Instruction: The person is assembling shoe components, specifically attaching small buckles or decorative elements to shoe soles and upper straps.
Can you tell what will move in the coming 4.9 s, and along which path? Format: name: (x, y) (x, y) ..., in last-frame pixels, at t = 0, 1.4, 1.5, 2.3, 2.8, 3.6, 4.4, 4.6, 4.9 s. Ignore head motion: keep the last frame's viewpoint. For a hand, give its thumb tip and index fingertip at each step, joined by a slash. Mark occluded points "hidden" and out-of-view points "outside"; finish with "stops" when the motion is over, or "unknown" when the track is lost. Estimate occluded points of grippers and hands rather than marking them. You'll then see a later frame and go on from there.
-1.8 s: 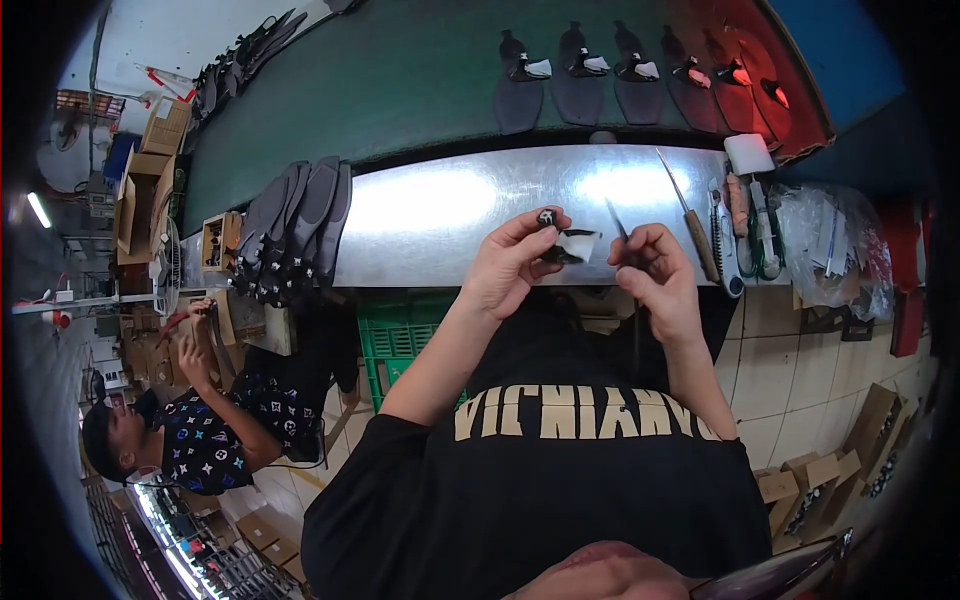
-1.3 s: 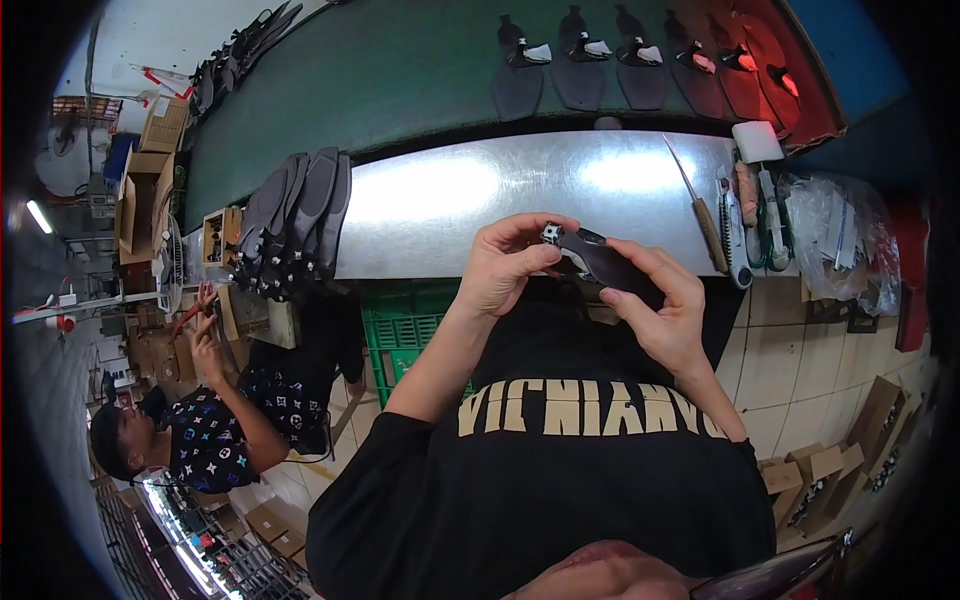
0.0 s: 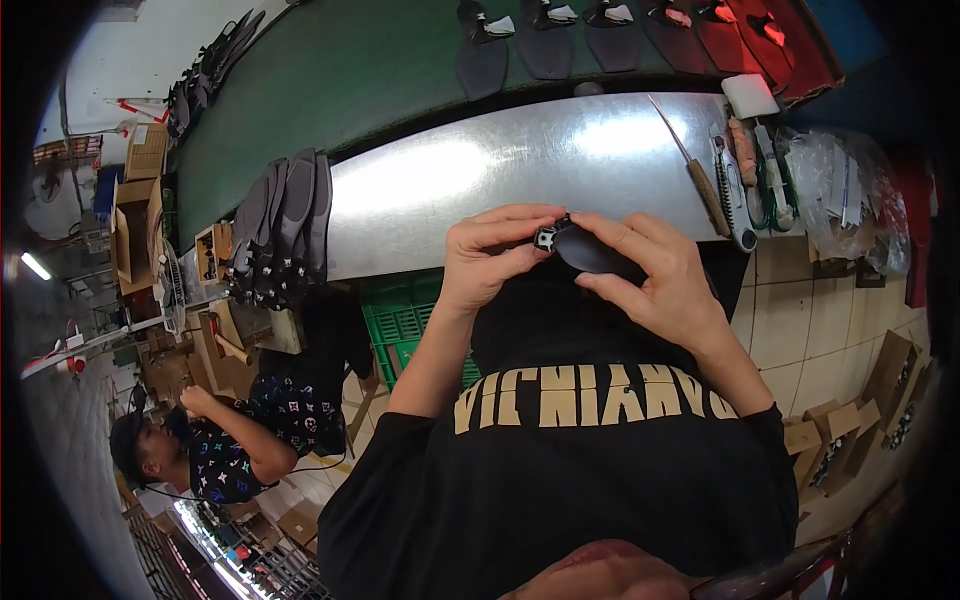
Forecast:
black shoe sole: (603, 255) (627, 259) (626, 260) (613, 253) (625, 264) (625, 259) (566, 151) (586, 146) (588, 139)
small black shoe heel: (550, 238) (566, 232) (566, 233) (558, 225) (549, 272) (550, 261) (513, 235) (523, 241) (531, 243)
wooden-handled awl: (693, 167) (693, 167) (693, 167) (693, 167) (693, 167) (693, 167) (578, 240) (569, 259) (586, 236)
left hand: (541, 252)/(551, 221) (549, 247)/(565, 207) (550, 248)/(566, 208) (541, 237)/(558, 199) (552, 248)/(568, 239) (563, 249)/(562, 240) (506, 204)/(525, 201) (516, 196)/(536, 204) (526, 198)/(542, 206)
right hand: (603, 279)/(590, 222) (595, 270)/(593, 254) (595, 272)/(593, 255) (590, 272)/(593, 257) (597, 261)/(594, 236) (590, 252)/(595, 242) (603, 253)/(584, 214) (577, 267)/(564, 213) (589, 247)/(576, 210)

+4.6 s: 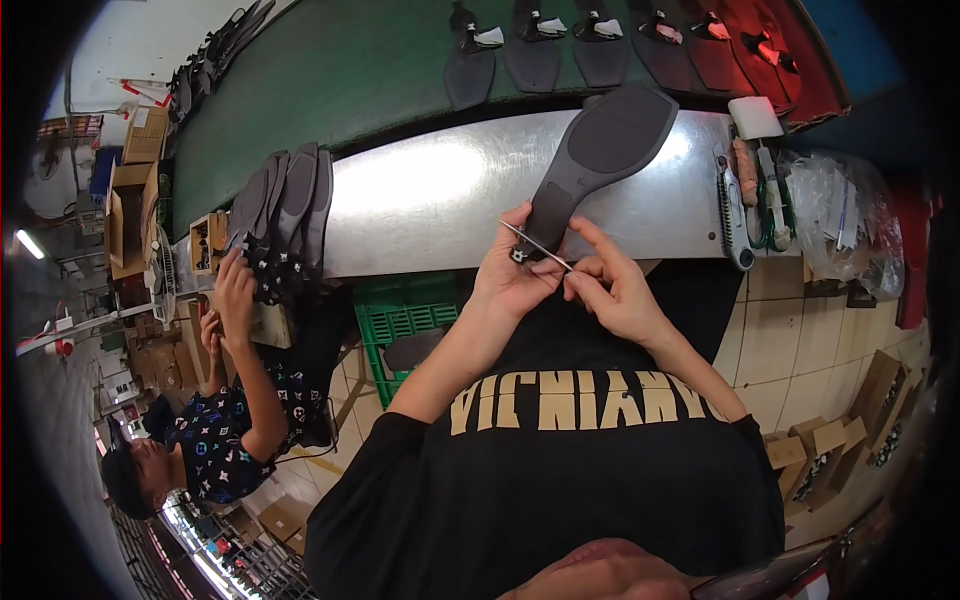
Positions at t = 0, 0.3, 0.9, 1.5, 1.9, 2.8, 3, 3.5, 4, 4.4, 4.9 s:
black shoe sole: (593, 157) (595, 151) (615, 197) (611, 189) (465, 157) (319, 143) (212, 188) hidden hidden hidden hidden
small black shoe heel: (525, 249) (533, 251) (525, 246) (505, 233) (537, 254) (354, 215) hidden hidden hidden hidden hidden
black shoe sole: (468, 72) (468, 72) (468, 72) (468, 72) (468, 72) (468, 72) (468, 72) (468, 72) (468, 72) (468, 72) (454, 179)
small black shoe heel: (480, 39) (480, 39) (480, 39) (480, 39) (480, 39) (480, 39) (480, 39) (480, 39) (480, 39) (460, 57) (631, 165)
wooden-handled awl: (570, 268) (588, 247) (598, 251) (556, 296) (572, 260) (630, 201) (659, 173) (677, 174) (693, 174) stops
left hand: (521, 204)/(539, 213) (530, 206)/(545, 215) (466, 204)/(536, 223) (432, 190)/(518, 211) (473, 190)/(531, 217) (338, 191)/(339, 181) (227, 224)/(232, 216) (323, 117)/(309, 104) (432, 35)/(426, 26) (428, 59)/(416, 55) (469, 135)/(469, 113)
right hand: (578, 277)/(568, 223) (591, 258)/(580, 221) (597, 256)/(571, 236) (571, 303)/(555, 292) (579, 267)/(579, 261) (640, 222)/(629, 199) (666, 198)/(659, 168) (674, 184)/(670, 167) (612, 216)/(614, 192) (606, 216)/(611, 206) (612, 199)/(625, 181)

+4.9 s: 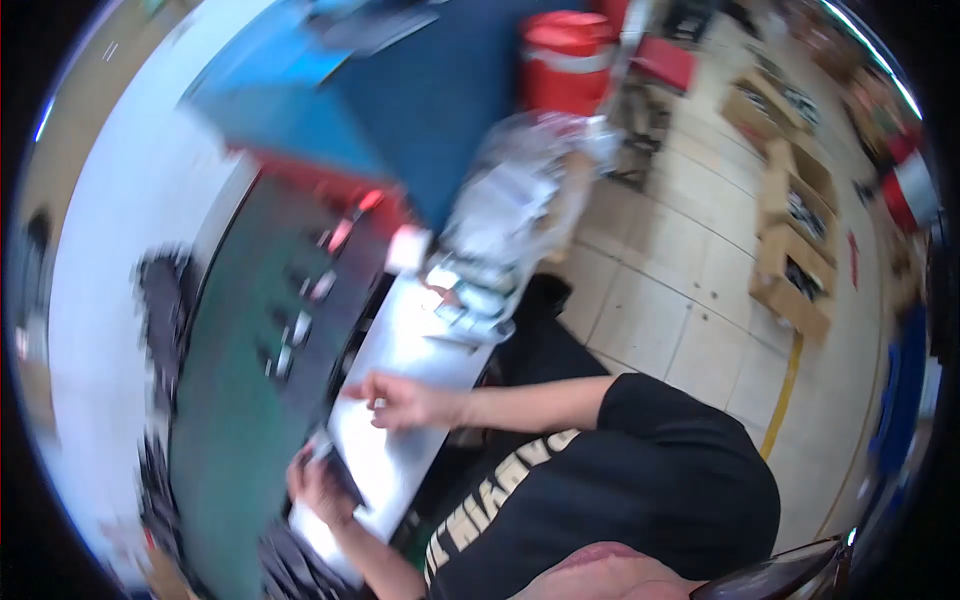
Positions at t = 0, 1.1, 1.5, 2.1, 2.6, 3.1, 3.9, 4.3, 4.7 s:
black shoe sole: (342, 477) (431, 432) (433, 434) (437, 435) (450, 431) (456, 431) (463, 427) stops
small black shoe heel: (317, 451) (354, 481) (355, 480) (364, 477) (373, 477) (384, 480) (383, 468) (377, 469) (394, 480)
left hand: (312, 458)/(303, 447) (380, 475)/(362, 457) (381, 475)/(364, 457) (391, 477)/(373, 458) (398, 484)/(380, 463) (404, 487)/(387, 463) (406, 472)/(387, 450) (397, 473)/(383, 447) (396, 470)/(397, 445)
right hand: (378, 428)/(375, 410) (419, 463)/(387, 443) (420, 463)/(389, 442) (414, 463)/(384, 448) (416, 465)/(387, 452) (420, 467)/(392, 454) (433, 471)/(414, 462) (429, 469)/(413, 462) (424, 459)/(411, 447)

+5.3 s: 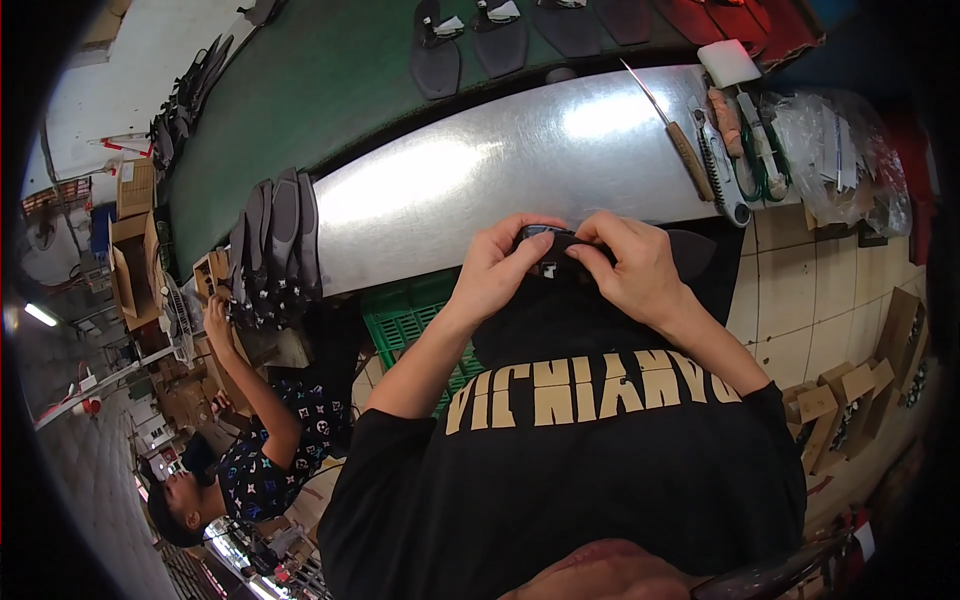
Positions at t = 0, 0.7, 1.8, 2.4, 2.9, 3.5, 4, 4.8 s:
black shoe sole: (622, 255) (598, 264) (518, 145) (553, 163) (553, 176) (435, 133) (436, 142) (566, 146)
small black shoe heel: (547, 262) (521, 287) (489, 229) (494, 241) (474, 252) (493, 248) (507, 236) (548, 250)
wooden-handled awl: (670, 127) (670, 127) (544, 251) (559, 246) (555, 246) (557, 239) (545, 253) (602, 202)
left hand: (542, 237)/(559, 227) (528, 261)/(535, 256) (477, 194)/(504, 194) (454, 196)/(506, 202) (404, 239)/(493, 218) (426, 186)/(484, 187) (424, 189)/(488, 189) (542, 220)/(533, 190)
right hand: (578, 250)/(594, 242) (562, 264)/(563, 256) (543, 260)/(529, 200) (558, 256)/(536, 219) (561, 253)/(536, 232) (565, 249)/(549, 235) (555, 262)/(549, 260) (570, 217)/(573, 218)

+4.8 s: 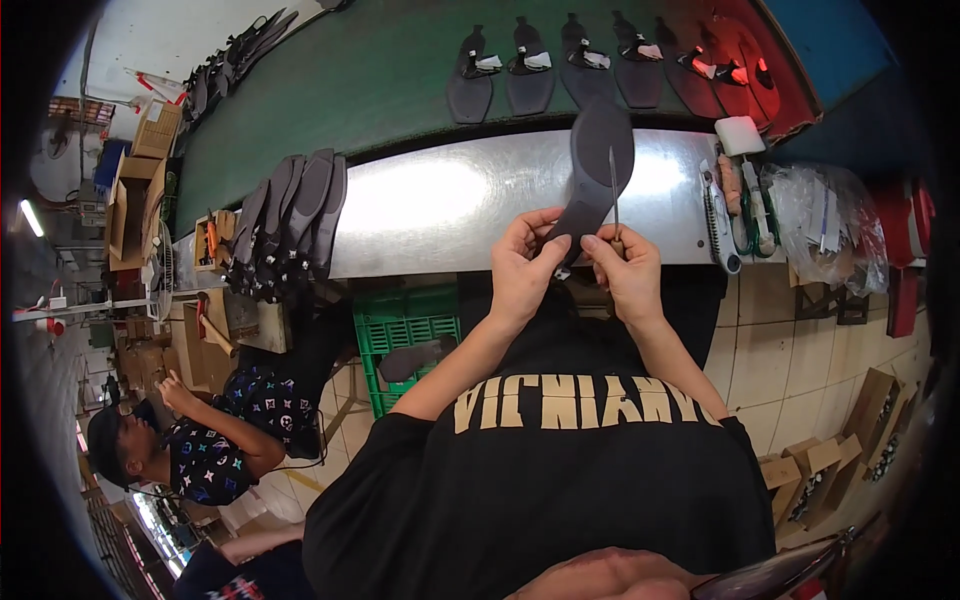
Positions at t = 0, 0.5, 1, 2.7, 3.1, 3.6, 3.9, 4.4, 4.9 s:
black shoe sole: (594, 180) (589, 192) (241, 213) hidden hidden hidden hidden hidden hidden
small black shoe heel: (562, 267) (559, 298) hidden hidden hidden hidden hidden hidden hidden
black shoe sole: (470, 93) (470, 93) (470, 93) (618, 229) (596, 267) (593, 273) (592, 278) (592, 289) (605, 292)
small black shoe heel: (480, 64) (480, 64) (480, 64) (552, 237) (542, 245) (540, 248) (543, 248) (552, 270) (561, 256)
wooden-handled awl: (617, 232) (612, 262) (621, 179) (665, 188) stops
left hand: (562, 239)/(558, 213) (546, 260)/(549, 255) (239, 242)/(238, 240) (537, 245)/(542, 216) (536, 253)/(539, 220) (538, 259)/(541, 223) (540, 263)/(547, 227) (537, 275)/(558, 244) (546, 267)/(564, 235)
right hand: (586, 241)/(589, 244) (580, 270)/(584, 272) (627, 188)/(615, 170) (618, 257)/(635, 226) (592, 289)/(588, 232) (593, 287)/(586, 237) (593, 285)/(585, 236) (590, 289)/(586, 245) (591, 284)/(586, 260)

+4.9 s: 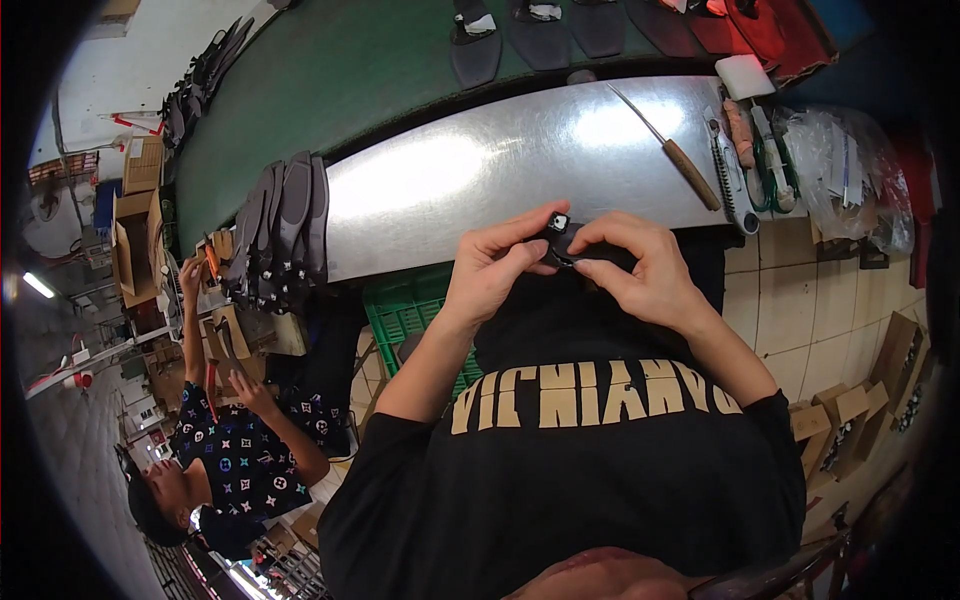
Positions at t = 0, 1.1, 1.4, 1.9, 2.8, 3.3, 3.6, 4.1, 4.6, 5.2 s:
black shoe sole: (615, 258) (608, 256) (618, 260) (627, 269) (542, 155) (566, 126) (564, 128) (586, 135) (603, 139) (591, 138)
small black shoe heel: (558, 232) (546, 237) (542, 259) (557, 270) (478, 225) (516, 225) (522, 229) (528, 235) (543, 242) (539, 217)
wooden-handled awl: (667, 145) (667, 145) (667, 145) (667, 145) (661, 132) (585, 251) (580, 250) (593, 228) (616, 202) (588, 242)
left hand: (541, 251)/(556, 212) (530, 221)/(551, 193) (538, 220)/(566, 217) (559, 242)/(575, 236) (469, 204)/(481, 187) (506, 178)/(523, 185) (512, 178)/(532, 186) (524, 182)/(538, 192) (539, 184)/(562, 190) (534, 176)/(554, 182)
right hand: (592, 266)/(583, 240) (579, 273)/(582, 250) (589, 257)/(603, 249) (594, 253)/(605, 245) (653, 153)/(656, 123) (590, 256)/(575, 199) (581, 256)/(569, 197) (592, 238)/(574, 208) (585, 214)/(589, 214) (596, 247)/(585, 194)

